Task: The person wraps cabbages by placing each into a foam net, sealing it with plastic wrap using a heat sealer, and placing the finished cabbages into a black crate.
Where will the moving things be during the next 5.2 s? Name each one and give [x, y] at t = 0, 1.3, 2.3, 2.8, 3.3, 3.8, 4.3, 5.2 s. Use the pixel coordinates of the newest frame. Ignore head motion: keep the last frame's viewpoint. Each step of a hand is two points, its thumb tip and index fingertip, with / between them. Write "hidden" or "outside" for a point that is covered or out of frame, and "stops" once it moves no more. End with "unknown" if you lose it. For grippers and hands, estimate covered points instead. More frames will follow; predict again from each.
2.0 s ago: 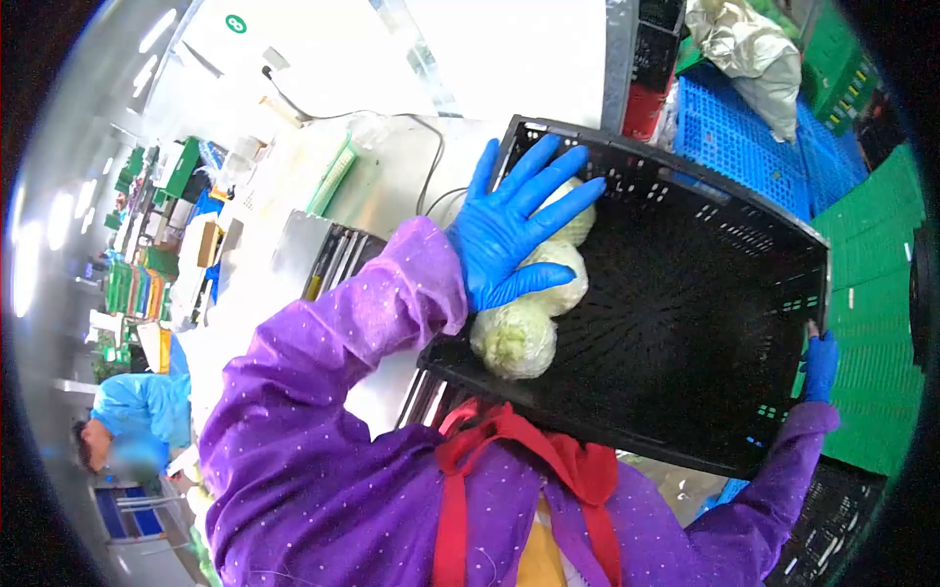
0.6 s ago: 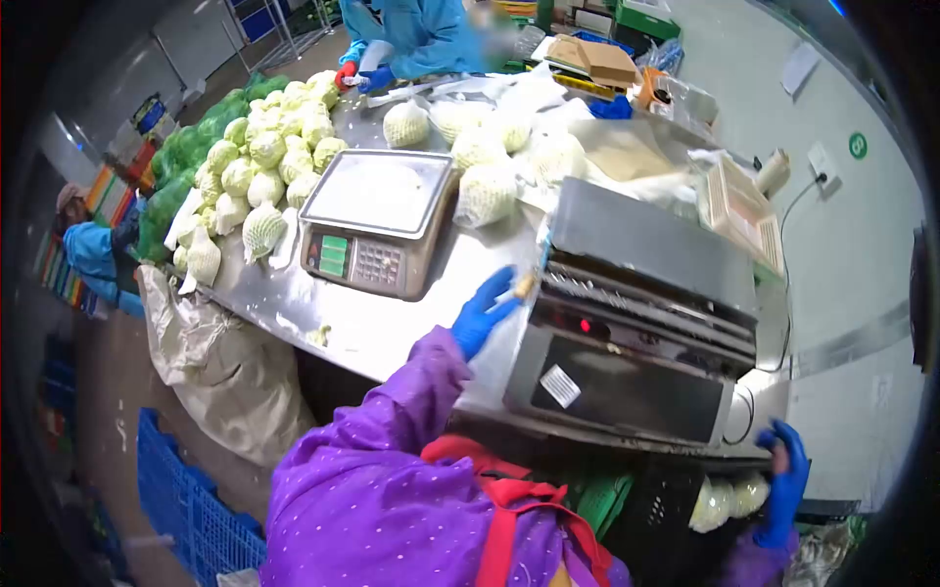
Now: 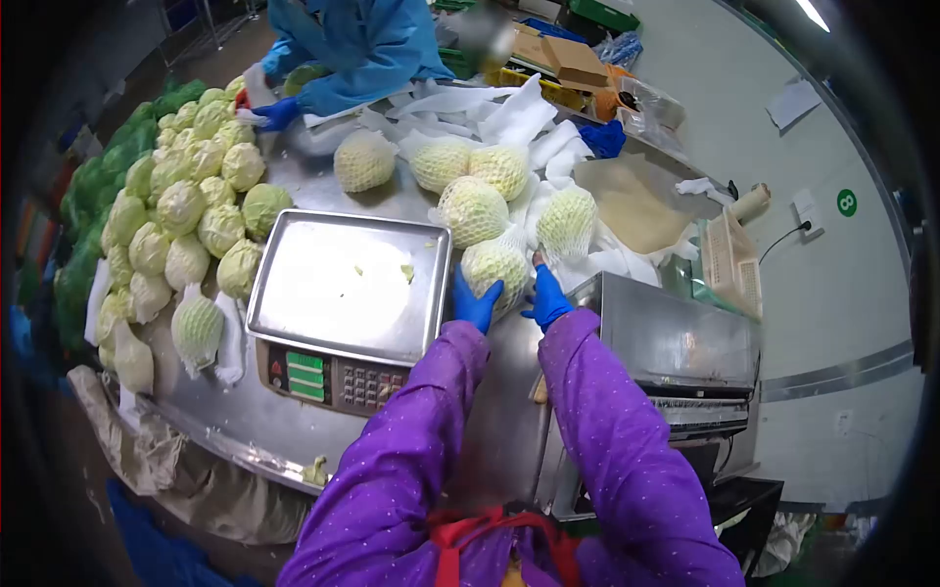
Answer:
cabbage in foam net: [493, 270] [688, 344] [688, 344] [688, 344] [699, 378] [654, 486] [635, 492] [630, 492]
clear plastic wrap: hidden hidden [698, 409] [730, 326] [706, 370] [672, 461] [637, 488] hidden
left hand: [500, 284]/[459, 264] [673, 376]/[655, 337] [648, 401]/[650, 399] [669, 295]/[715, 292] [689, 396]/[706, 339] [651, 502]/[644, 495] [613, 497]/[606, 491] [608, 476]/[602, 472]
right hand: [536, 252]/[526, 268] [739, 347]/[720, 342] [747, 400]/[741, 401] [773, 340]/[772, 315] [709, 405]/[714, 361] [710, 476]/[688, 482] [689, 496]/[674, 504] [659, 459]/[652, 466]

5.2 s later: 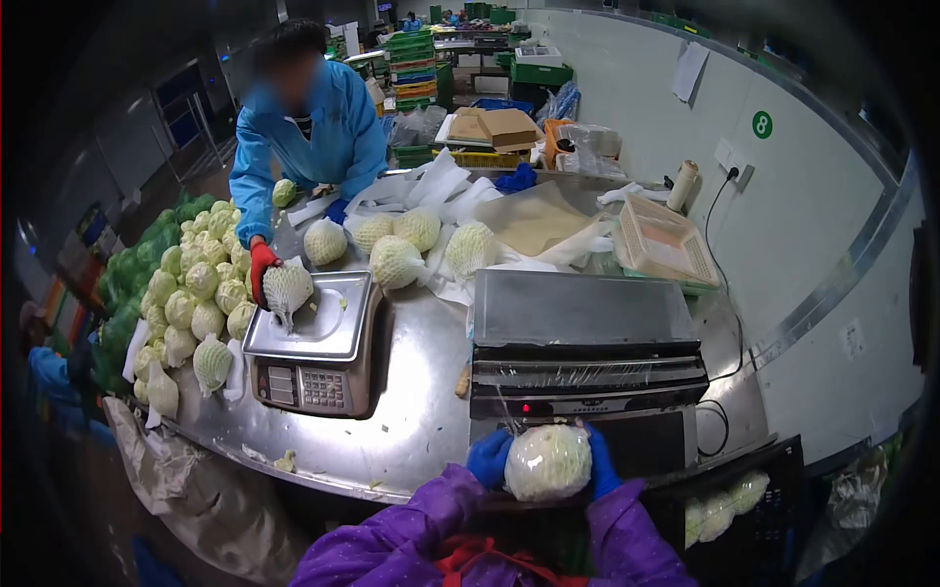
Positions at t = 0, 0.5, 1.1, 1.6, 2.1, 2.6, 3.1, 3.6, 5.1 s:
cabbage in foam net: [548, 462] [502, 557] [650, 579] [670, 576] [685, 569] hidden hidden hidden hidden
cabbage in foam net: [472, 249] [472, 249] [472, 249] [472, 249] [472, 249] [472, 249] [468, 250] [466, 246] [317, 258]
left hand: [513, 444]/[511, 442] [529, 527]/[563, 477] [668, 524]/[688, 518] [699, 547]/[711, 530] [639, 414]/[648, 390] [445, 268]/[441, 251] [447, 272]/[438, 254] [456, 260]/[442, 249] [276, 296]/[293, 262]
right hand: [575, 426]/[566, 433] [569, 484]/[560, 478] outside/[684, 553] [687, 584]/[682, 572] [759, 484]/[751, 477] [510, 224]/[507, 228] [484, 234]/[486, 239] [478, 232]/[491, 238] [404, 394]/[389, 371]

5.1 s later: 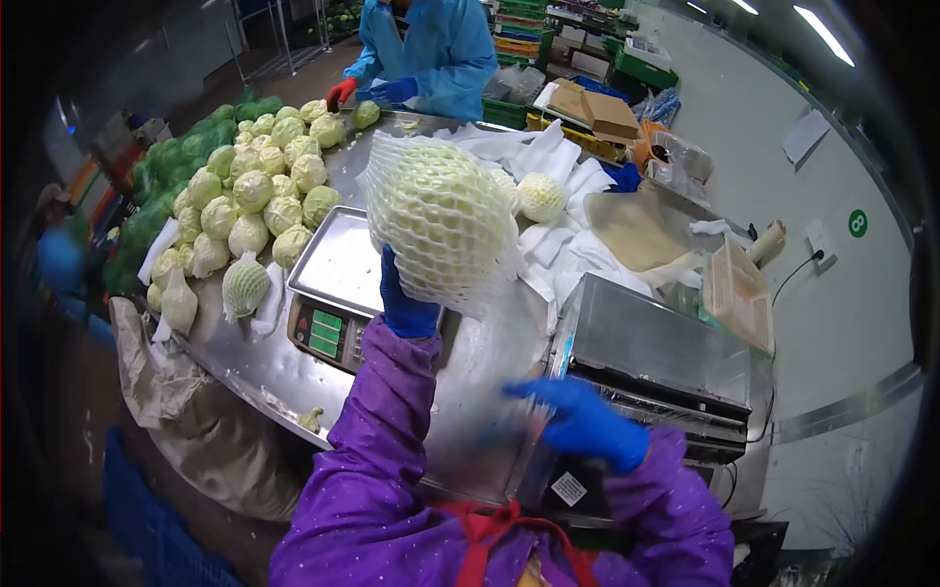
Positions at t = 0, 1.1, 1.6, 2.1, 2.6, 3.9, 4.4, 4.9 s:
cabbage in foam net: [441, 220] [672, 349] [684, 340] [685, 350] [685, 350] [617, 482] [594, 483] [580, 468]
clear plastic wrap: hidden [647, 414] [647, 414] [632, 411] [683, 422] [634, 470] [600, 486] [578, 467]
left hand: [373, 254]/[409, 218] [622, 354]/[625, 325] [679, 325]/[659, 316] [578, 373]/[598, 383] [627, 377]/[623, 376] [603, 507]/[609, 463] [576, 474]/[582, 467] [539, 432]/[535, 447]
right hand: [523, 421]/[510, 390] [731, 405]/[734, 378] [722, 352]/[701, 341] [718, 426]/[703, 413] [769, 441]/[764, 441] [714, 479]/[678, 477] [677, 493]/[664, 499] [644, 464]/[641, 470]

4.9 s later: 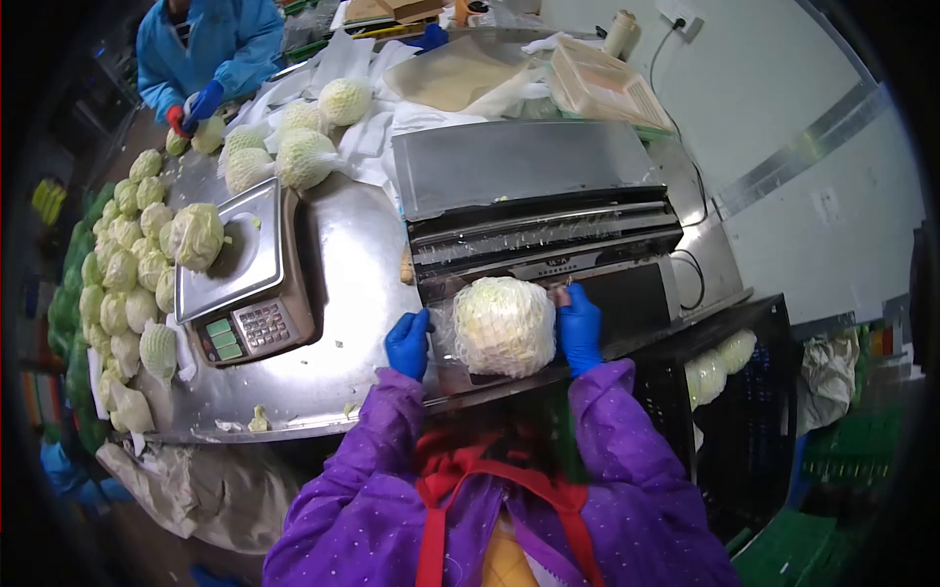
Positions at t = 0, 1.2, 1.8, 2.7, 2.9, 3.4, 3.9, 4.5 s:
cabbage in foam net: [504, 326] [537, 458] [599, 483] [707, 419] [707, 419] [707, 419] hidden hidden
cabbage in foam net: [304, 157] [304, 157] [304, 157] [304, 157] [304, 157] [304, 157] [298, 148] [328, 172]
left hand: [425, 311]/[432, 327] [466, 443]/[508, 416] [655, 457]/[658, 426] [669, 417]/[679, 404] [676, 415]/[682, 407] [581, 383]/[595, 359] [311, 137]/[279, 130] [335, 164]/[312, 146]
right hand: [561, 289]/[564, 298] outside/[417, 471] [685, 545]/[703, 469] [726, 422]/[727, 410] [753, 402]/[752, 390] [758, 346]/[748, 336] [673, 293]/[665, 285] [602, 244]/[595, 245]

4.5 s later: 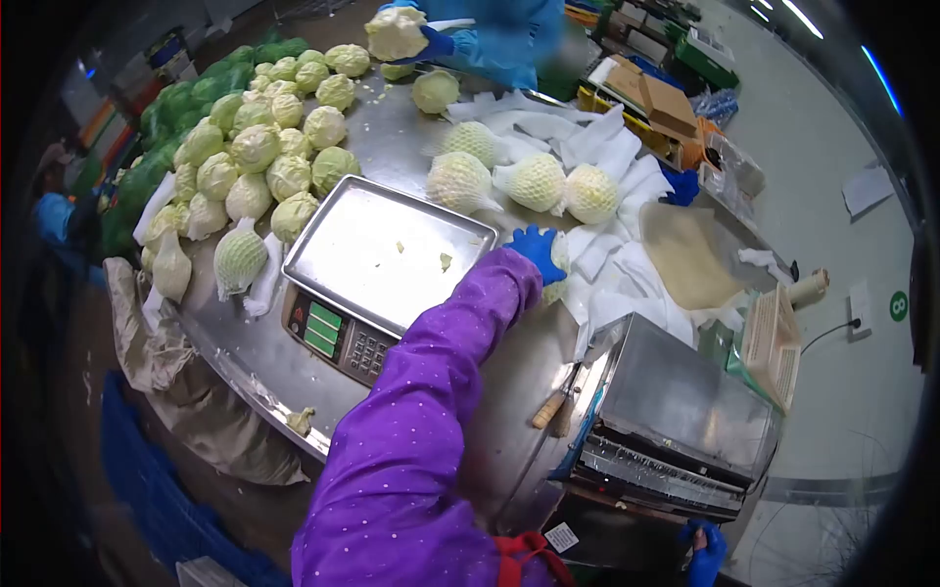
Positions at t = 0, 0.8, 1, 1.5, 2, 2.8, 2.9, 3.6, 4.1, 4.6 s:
cabbage in foam net: [543, 267] [553, 314] [548, 301] [379, 282] [375, 281] [375, 281] [375, 281] [412, 258] [682, 395] [694, 408]
left hand: [562, 277]/[550, 232] [558, 302]/[537, 263] [539, 277]/[544, 259] [372, 234]/[339, 190] [159, 257]/[159, 218] [218, 215]/[219, 176] [227, 217]/[227, 174] [380, 238]/[394, 229] [692, 379]/[678, 359] [628, 393]/[629, 355]
right hand: [699, 532]/[693, 524] [673, 561]/[667, 549] [680, 562]/[671, 555] [665, 541]/[656, 534] [646, 522]/[637, 516] [649, 542]/[641, 535] [649, 541]/[641, 534] [447, 256]/[443, 253] [732, 429]/[711, 407] [740, 492]/[750, 468]

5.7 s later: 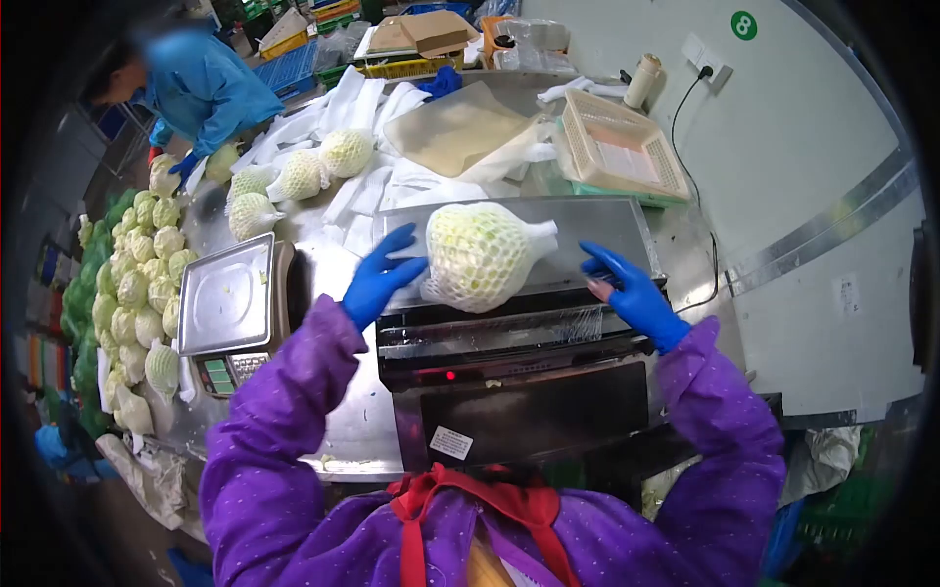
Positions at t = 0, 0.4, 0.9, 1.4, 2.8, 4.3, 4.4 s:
cabbage in foam net: [477, 255] [477, 255] [477, 255] [477, 255] [477, 455] [423, 515] [428, 514]
clear plastic wrap: [507, 332] [491, 327] [497, 320] [472, 209] [483, 448] hidden hidden
left hand: [423, 267]/[407, 225] [386, 334]/[413, 336] [398, 335]/[418, 331] [398, 228]/[421, 182] [420, 459]/[445, 433] [395, 477]/[398, 437] [374, 474]/[389, 442]
right hand: [591, 291]/[585, 248] [586, 321]/[565, 313] [581, 281]/[576, 286] [564, 201]/[526, 166] [571, 445]/[550, 448] [388, 510]/[350, 490] [395, 505]/[367, 500]

